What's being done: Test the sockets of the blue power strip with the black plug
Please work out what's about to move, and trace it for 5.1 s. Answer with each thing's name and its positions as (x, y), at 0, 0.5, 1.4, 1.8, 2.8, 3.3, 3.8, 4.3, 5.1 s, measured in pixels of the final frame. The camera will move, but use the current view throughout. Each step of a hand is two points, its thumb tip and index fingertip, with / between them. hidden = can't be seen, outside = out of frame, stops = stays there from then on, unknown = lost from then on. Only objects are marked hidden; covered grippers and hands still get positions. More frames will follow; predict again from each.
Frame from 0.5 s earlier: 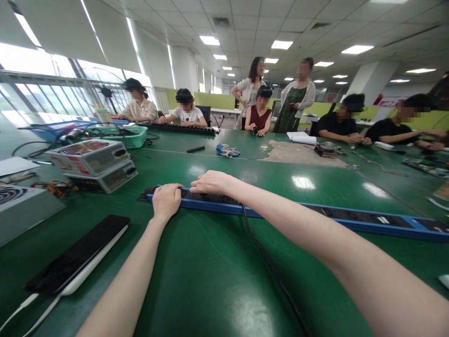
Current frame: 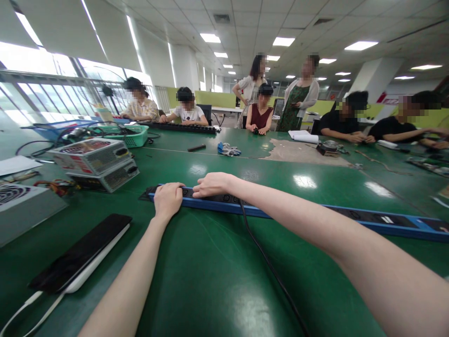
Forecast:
black plug with power cord: (203, 192) (202, 193) (202, 192) (203, 191) (205, 191) (208, 185) (218, 189) (217, 193) (217, 193)
left hand: (180, 188)/(186, 188) (181, 188)/(186, 188) (181, 188)/(186, 188) (182, 188)/(187, 188) (182, 188)/(187, 187) (182, 188)/(187, 187) (185, 188)/(190, 185) (212, 193)/(212, 194) (209, 194)/(210, 194)
right hand: (200, 195)/(199, 194) (202, 194)/(200, 196) (201, 193)/(201, 193) (203, 190)/(200, 190) (204, 191)/(201, 191) (207, 184)/(203, 185) (217, 190)/(213, 191) (214, 193)/(213, 195) (214, 195)/(213, 196)

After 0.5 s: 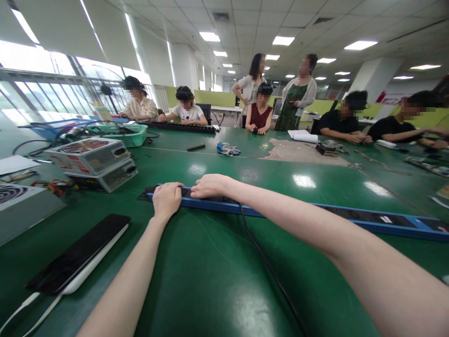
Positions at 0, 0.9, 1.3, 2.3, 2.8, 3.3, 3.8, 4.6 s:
black plug with power cord: (201, 193) (201, 192) (202, 191) (203, 191) (206, 185) (217, 188) (216, 193) (216, 193)
left hand: (179, 188)/(185, 188) (179, 188)/(184, 187) (180, 188)/(185, 187) (181, 187)/(186, 187) (181, 188)/(186, 186) (184, 188)/(189, 184) (210, 192)/(211, 193) (208, 194)/(209, 194)
right hand: (200, 194)/(199, 195) (199, 192)/(199, 193) (201, 190)/(199, 190) (203, 190)/(199, 190) (205, 184)/(202, 185) (216, 189)/(212, 190) (213, 193)/(212, 194) (213, 195)/(211, 195)

